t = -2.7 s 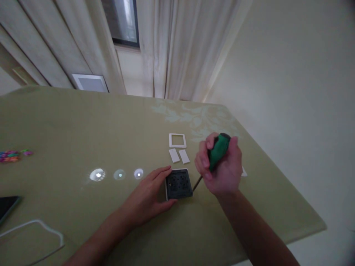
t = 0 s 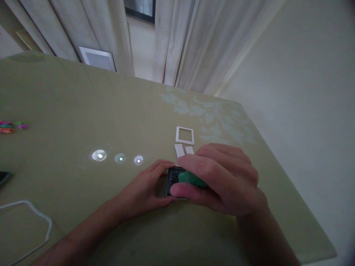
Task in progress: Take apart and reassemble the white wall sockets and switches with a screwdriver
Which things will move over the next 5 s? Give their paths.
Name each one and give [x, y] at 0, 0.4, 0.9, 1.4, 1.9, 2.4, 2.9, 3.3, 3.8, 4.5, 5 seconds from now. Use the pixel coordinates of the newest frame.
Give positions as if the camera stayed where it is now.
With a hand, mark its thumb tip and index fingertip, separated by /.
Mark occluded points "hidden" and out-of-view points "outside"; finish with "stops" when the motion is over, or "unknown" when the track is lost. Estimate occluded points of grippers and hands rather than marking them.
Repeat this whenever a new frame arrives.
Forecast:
green-handled screwdriver: [189, 178] [184, 167] [187, 169] [192, 167] [194, 174] [190, 175] [190, 179] [193, 171] [188, 169] [191, 166] [194, 173]
right hand: [171, 187]/[179, 174] [189, 172]/[168, 151] [193, 180]/[171, 160] [198, 179]/[177, 143] [195, 185]/[184, 169] [193, 190]/[173, 165] [188, 185]/[180, 177] [181, 174]/[187, 167] [180, 173]/[168, 159] [204, 177]/[180, 156] [200, 184]/[184, 163]

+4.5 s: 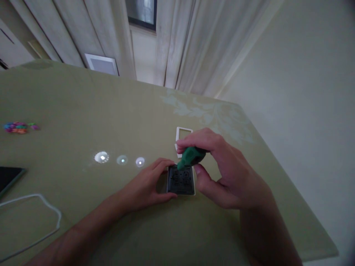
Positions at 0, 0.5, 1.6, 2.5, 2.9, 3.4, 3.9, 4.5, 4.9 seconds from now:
green-handled screwdriver: [188, 158] [190, 164] [189, 167] [188, 164] stops
right hand: [201, 169]/[178, 148] [196, 176]/[181, 154] [182, 174]/[174, 157] [196, 171]/[182, 153] [195, 168]/[181, 153] [196, 167]/[181, 153] [196, 168]/[182, 153] [197, 168]/[183, 153] [191, 170]/[182, 159]

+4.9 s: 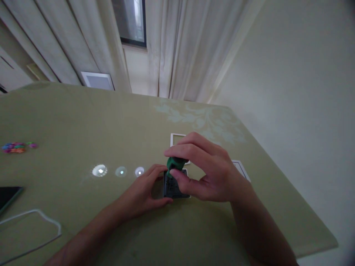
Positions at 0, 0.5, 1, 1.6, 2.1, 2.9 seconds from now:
green-handled screwdriver: [174, 164] [178, 171] [182, 170] [174, 169] [171, 171] [178, 171]
right hand: [177, 170]/[166, 161] [166, 178]/[177, 168] [173, 170]/[168, 162] [182, 172]/[155, 161] [170, 182]/[155, 162] [164, 181]/[173, 169]

